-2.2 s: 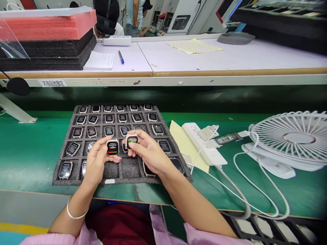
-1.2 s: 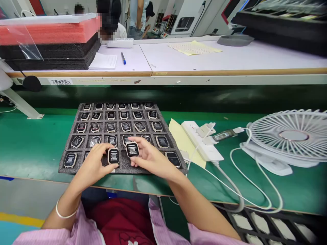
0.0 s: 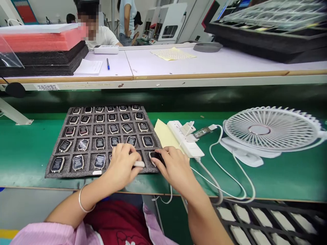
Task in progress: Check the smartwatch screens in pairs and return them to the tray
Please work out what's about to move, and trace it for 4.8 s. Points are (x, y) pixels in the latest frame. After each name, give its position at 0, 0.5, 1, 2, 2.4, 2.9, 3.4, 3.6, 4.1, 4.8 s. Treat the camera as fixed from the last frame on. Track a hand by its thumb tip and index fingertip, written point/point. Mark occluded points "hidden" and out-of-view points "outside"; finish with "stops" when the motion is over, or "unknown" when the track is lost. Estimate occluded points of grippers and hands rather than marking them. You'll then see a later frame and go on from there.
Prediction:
smartwatch with pale case: (137, 162) (118, 146) (96, 126) (99, 133) stops
smartwatch with pale case: (156, 159) (152, 160) (116, 120) (111, 132) stops
left hand: (139, 166)/(138, 162) (126, 149)/(122, 138) (104, 128)/(100, 118) (105, 135)/(102, 125) stops
right hand: (153, 155)/(156, 152) (149, 159)/(147, 153) (115, 123)/(116, 120) (113, 135)/(107, 127) stops

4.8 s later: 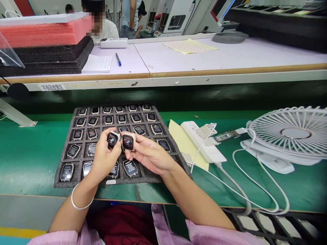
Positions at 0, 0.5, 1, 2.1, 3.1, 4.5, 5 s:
smartwatch with pale case: (112, 139) (111, 136) (118, 136) (120, 139) (121, 142) (119, 140) hidden
smartwatch with pale case: (128, 142) (129, 137) (132, 133) (134, 137) (136, 140) (131, 135) (147, 161)
left hand: (120, 141)/(115, 130) (120, 137)/(113, 127) (123, 132)/(118, 127) (122, 141)/(119, 131) stops
right hand: (133, 144)/(123, 134) (133, 136)/(125, 129) (134, 128)/(129, 124) (131, 142)/(129, 130) (132, 139)/(131, 132) (131, 141)/(129, 126) (139, 178)/(139, 144)

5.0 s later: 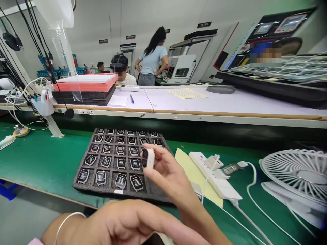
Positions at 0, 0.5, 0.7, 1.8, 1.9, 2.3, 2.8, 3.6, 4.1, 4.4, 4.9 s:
smartwatch with pale case: (156, 240) (109, 181) (115, 143) (122, 94) (122, 80) (126, 65) (126, 144) (128, 160) (129, 162) (128, 157) (127, 161)
smartwatch with pale case: (148, 159) (186, 226) (144, 147) (142, 90) (144, 75) (152, 57) (139, 144) (143, 158) (187, 185) (144, 157) (141, 161)
right hand: (142, 169)/(143, 148) (177, 234)/(169, 172) (148, 154)/(142, 139) (148, 82)/(141, 79) (147, 78)/(142, 64) (152, 75)/(148, 44) (139, 152)/(136, 136) (146, 164)/(140, 151) (177, 184)/(163, 170) (145, 162)/(141, 150) (141, 169)/(138, 153)

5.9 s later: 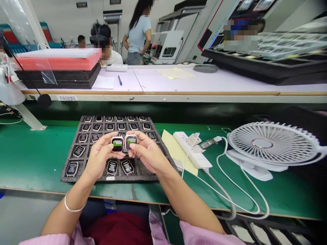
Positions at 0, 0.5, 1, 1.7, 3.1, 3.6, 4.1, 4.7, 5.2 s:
smartwatch with pale case: (117, 144) (115, 94) outside (119, 99) (118, 151) (118, 152) (117, 153) (152, 167) (147, 167)
smartwatch with pale case: (131, 142) (138, 91) outside (141, 96) (131, 149) (149, 154) (172, 162) (171, 166) (168, 167)
left hand: (116, 143)/(118, 134) (108, 87)/(115, 77) (131, 5)/outside (130, 108)/(121, 82) (123, 151)/(120, 139) unknown
right hand: (128, 145)/(127, 135) (148, 72)/(133, 77) outside (141, 108)/(136, 82) (129, 153)/(127, 141) unknown

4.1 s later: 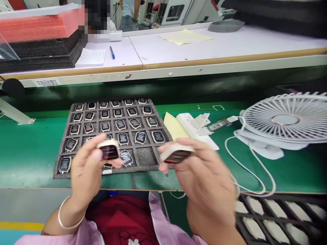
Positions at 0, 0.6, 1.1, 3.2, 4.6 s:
smartwatch with pale case: (108, 150) (152, 156) (146, 156) (146, 156) hidden
smartwatch with pale case: (177, 154) (174, 154) (170, 154) (170, 154) hidden
grey foam tray of watches: hidden hidden hidden (101, 144) (113, 157)
left hand: (98, 154)/(101, 140) (151, 162)/(153, 146) (89, 153)/(72, 138) (50, 184)/(49, 172) (103, 148)/(108, 135)
right hand: (182, 158)/(167, 146) (172, 161)/(168, 141) (178, 145)/(173, 129) (119, 144)/(120, 131) (213, 138)/(208, 141)

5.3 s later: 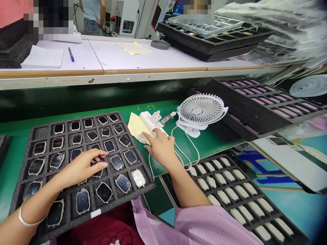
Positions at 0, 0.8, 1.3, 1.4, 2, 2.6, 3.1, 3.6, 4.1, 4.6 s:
smartwatch with dark screen: hidden (91, 143) (91, 143) (90, 143) (80, 139) (80, 140) (80, 142) (81, 142) (82, 143) (84, 138)
white charging cable with puck: (144, 138) (97, 146) (99, 144) (98, 145) (96, 141) (97, 143) stops
left hand: (107, 163)/(109, 156) (89, 142)/(97, 138) (93, 150)/(90, 140) (91, 148)/(88, 140) (80, 142)/(79, 137) (82, 142)/(79, 137) (83, 143)/(80, 139) (83, 144)/(81, 139) (84, 144)/(82, 141) (87, 142)/(83, 136)
right hand: (147, 144)/(143, 133) (94, 149)/(93, 144) (96, 145)/(91, 148) (96, 145)/(92, 150) (96, 142)/(97, 143) (96, 145)/(97, 145) stops

